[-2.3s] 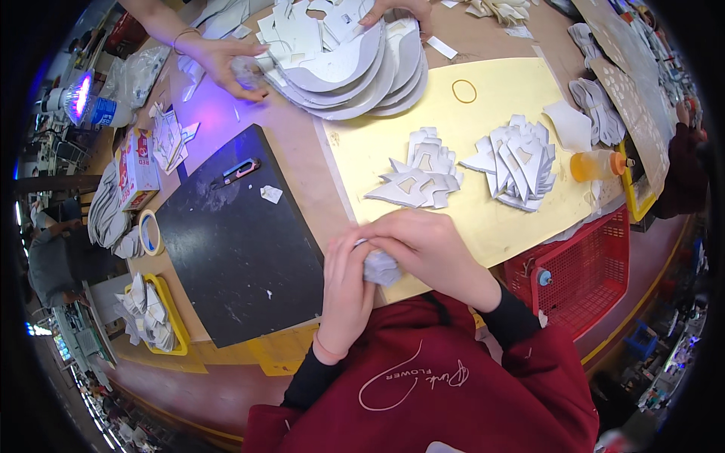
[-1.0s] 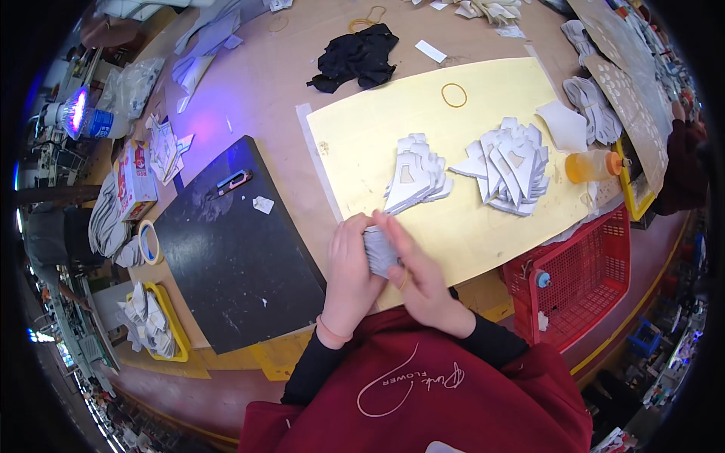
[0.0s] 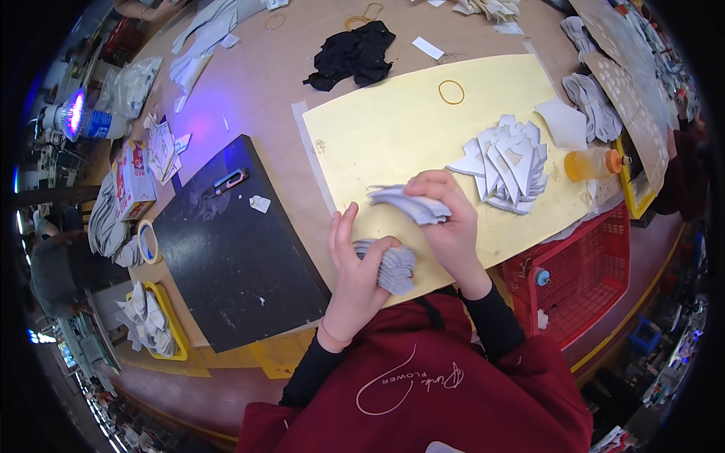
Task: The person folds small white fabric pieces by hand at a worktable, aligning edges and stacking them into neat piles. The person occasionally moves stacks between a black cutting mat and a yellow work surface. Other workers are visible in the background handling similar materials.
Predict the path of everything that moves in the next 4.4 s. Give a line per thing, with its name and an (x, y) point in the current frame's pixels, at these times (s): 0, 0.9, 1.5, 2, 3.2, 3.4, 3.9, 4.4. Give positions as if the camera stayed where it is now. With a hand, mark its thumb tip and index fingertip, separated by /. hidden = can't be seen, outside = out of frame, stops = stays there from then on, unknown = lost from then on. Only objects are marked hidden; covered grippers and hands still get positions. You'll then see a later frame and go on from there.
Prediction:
stack of white fabric pieces: (392, 267) (392, 246) (381, 235) (366, 225) (362, 231) (361, 229) (359, 251) (378, 268)
yellow rubber band: hidden hidden hidden hidden hidden hidden (449, 240) (426, 287)
left hand: (404, 268)/(392, 241) (400, 260)/(372, 215) (393, 247)/(357, 192) (384, 239)/(339, 190) (370, 263)/(341, 202) (368, 255)/(343, 202) (343, 274)/(361, 217) (349, 280)/(392, 243)
right hand: (415, 213)/(405, 190) (414, 239)/(406, 197) (390, 210)/(394, 166) (376, 229)/(393, 173) (357, 265)/(369, 172) (355, 261)/(365, 175) (426, 291)/(432, 146) (401, 327)/(372, 220)

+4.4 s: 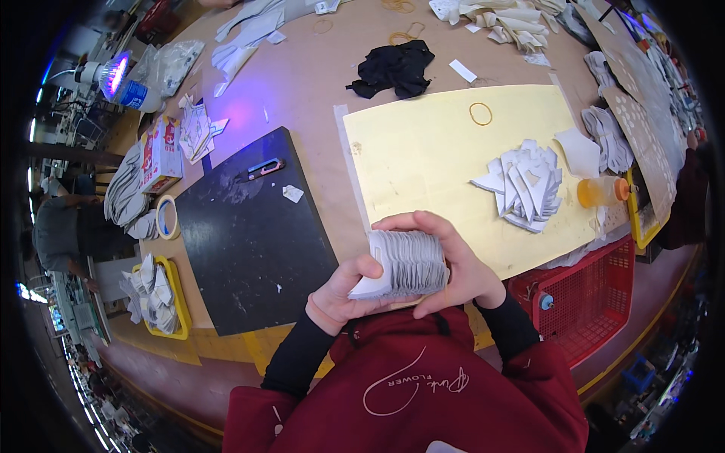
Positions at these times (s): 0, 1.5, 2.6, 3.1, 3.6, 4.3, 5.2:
stack of white fabric pieces: (402, 264) (410, 292) (389, 248) (404, 228) (372, 222) (147, 316) (194, 279)
yellow rubber band: (446, 283) (437, 315) (402, 241) (395, 228) (366, 224) hidden hidden
left hand: (372, 273)/(414, 245) (424, 298)/(429, 285) (356, 270)/(386, 222) (412, 259)/(378, 195) (371, 239)/(374, 203) (148, 317)/(148, 308) (199, 277)/(182, 289)
right hand: (416, 322)/(406, 215) (423, 345)/(373, 320) (427, 236)/(427, 219) (406, 271)/(413, 184) (430, 232)/(426, 181) (435, 203)/(426, 188) (436, 209)/(428, 196)

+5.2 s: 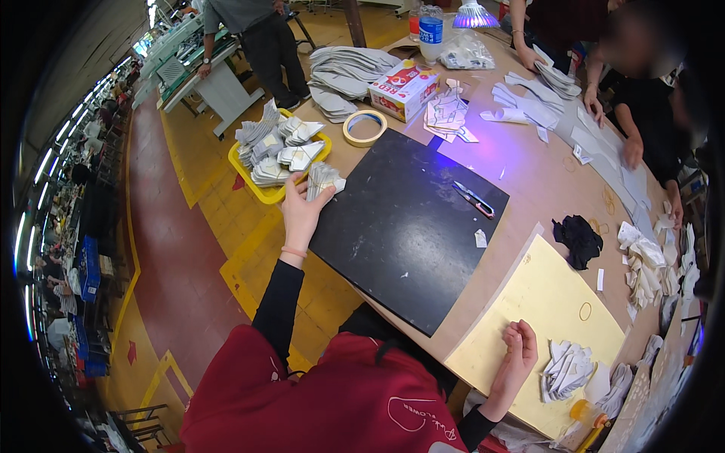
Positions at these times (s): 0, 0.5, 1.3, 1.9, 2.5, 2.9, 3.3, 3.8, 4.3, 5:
stack of white fabric pieces: (323, 181) (321, 184) (263, 124) (291, 113) (516, 272) (523, 288) (515, 296) (509, 304) (528, 307) (521, 313)
yellow rubber band: hidden hidden hidden hidden (516, 291) (515, 323) (513, 333) (525, 328) (539, 325) (550, 321)
left hand: (332, 187)/(302, 171) (327, 197)/(308, 177) (275, 131)/(249, 125) (287, 128)/(293, 121) (498, 286)/(508, 279) (501, 308)/(512, 288) (496, 311)/(506, 294) (491, 319)/(503, 300) (511, 326)/(523, 310) (506, 325)/(515, 303)

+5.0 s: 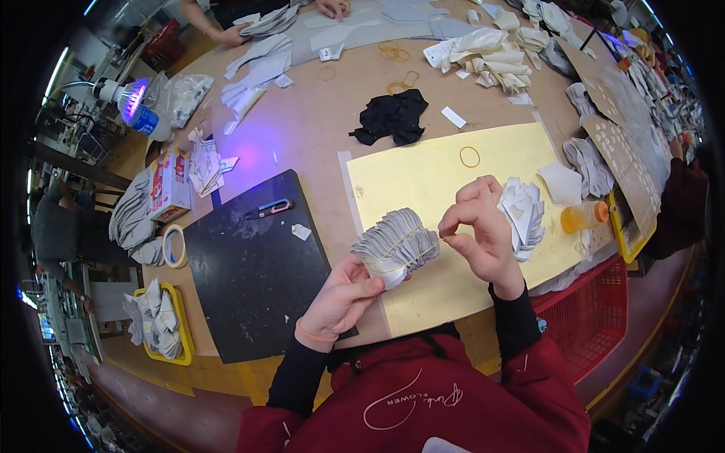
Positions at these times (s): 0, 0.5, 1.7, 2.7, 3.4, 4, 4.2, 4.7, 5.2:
stack of white fabric pieces: (395, 246) (383, 257) (195, 287) hidden hidden hidden hidden hidden (179, 302)
large pile of white fabric pieces: (521, 216) (521, 216) (521, 216) (521, 216) (434, 226) (432, 234) (437, 230) (434, 231) (430, 231)
yellow rubber band: (415, 236) (380, 247) (193, 288) hidden hidden hidden hidden hidden hidden
left hand: (383, 279)/(387, 239) (369, 286)/(384, 247) (195, 297)/(193, 295) (190, 271)/(183, 259) (419, 239)/(395, 197) (416, 251)/(407, 222) (415, 240)/(415, 215) (412, 249)/(417, 226) (387, 234)/(381, 212)
right hand: (441, 240)/(442, 229) (424, 234)/(421, 222) (471, 213)/(459, 209) (557, 216)/(563, 201) (444, 231)/(456, 195) (447, 249)/(451, 219) (454, 248)/(464, 229) (441, 249)/(445, 225) (407, 246)/(406, 226)

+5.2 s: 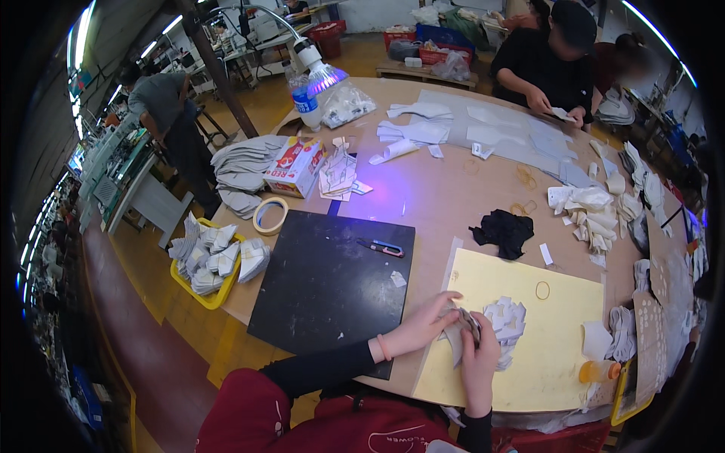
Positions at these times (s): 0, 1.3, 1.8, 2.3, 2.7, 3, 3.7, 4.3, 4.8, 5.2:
left hand: (458, 316)/(460, 297) (429, 305)/(437, 283) (452, 366)/(462, 363) (453, 428)/(456, 428) (458, 430)/(459, 428) (451, 428)/(451, 424) (444, 389)/(454, 381) (462, 381)/(476, 339) (537, 334)/(541, 247) (387, 380)/(426, 376)
right hand: (466, 332)/(473, 317) (395, 384)/(418, 367) (390, 425)/(382, 404) (341, 364)/(333, 351) (358, 376)/(348, 364) (456, 401)/(449, 392) (525, 379)/(516, 393) (525, 376)/(516, 391) (519, 381)/(516, 389) (517, 371)/(513, 377)

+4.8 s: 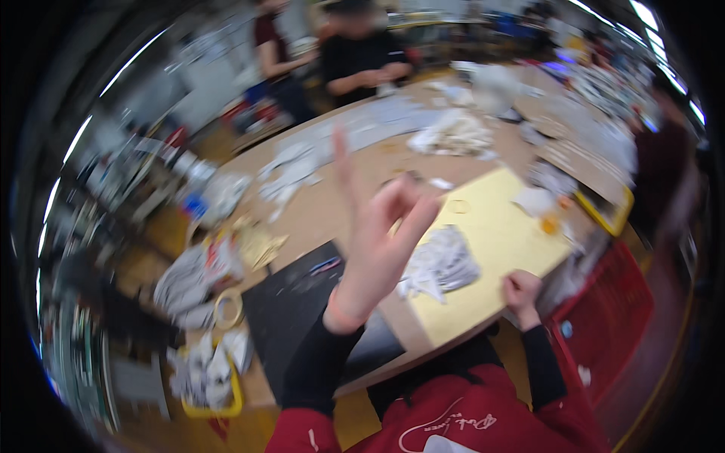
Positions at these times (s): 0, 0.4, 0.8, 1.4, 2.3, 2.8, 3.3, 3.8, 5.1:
left hand: (438, 211)/(393, 165) (410, 361)/(433, 332) (385, 355)/(411, 325) (377, 350)/(399, 323) (375, 356)/(398, 329) (382, 357)/(402, 331) (385, 358)/(406, 332) (383, 359)/(405, 332) (423, 339)/(422, 323)
right hand: (507, 277)/(510, 284) (496, 272)/(498, 279) (482, 259)/(480, 268) (477, 257)/(476, 265) (486, 259)/(485, 272) (490, 259)/(488, 272) (488, 259)/(487, 272) (506, 325)/(506, 329) (497, 327)/(506, 302)

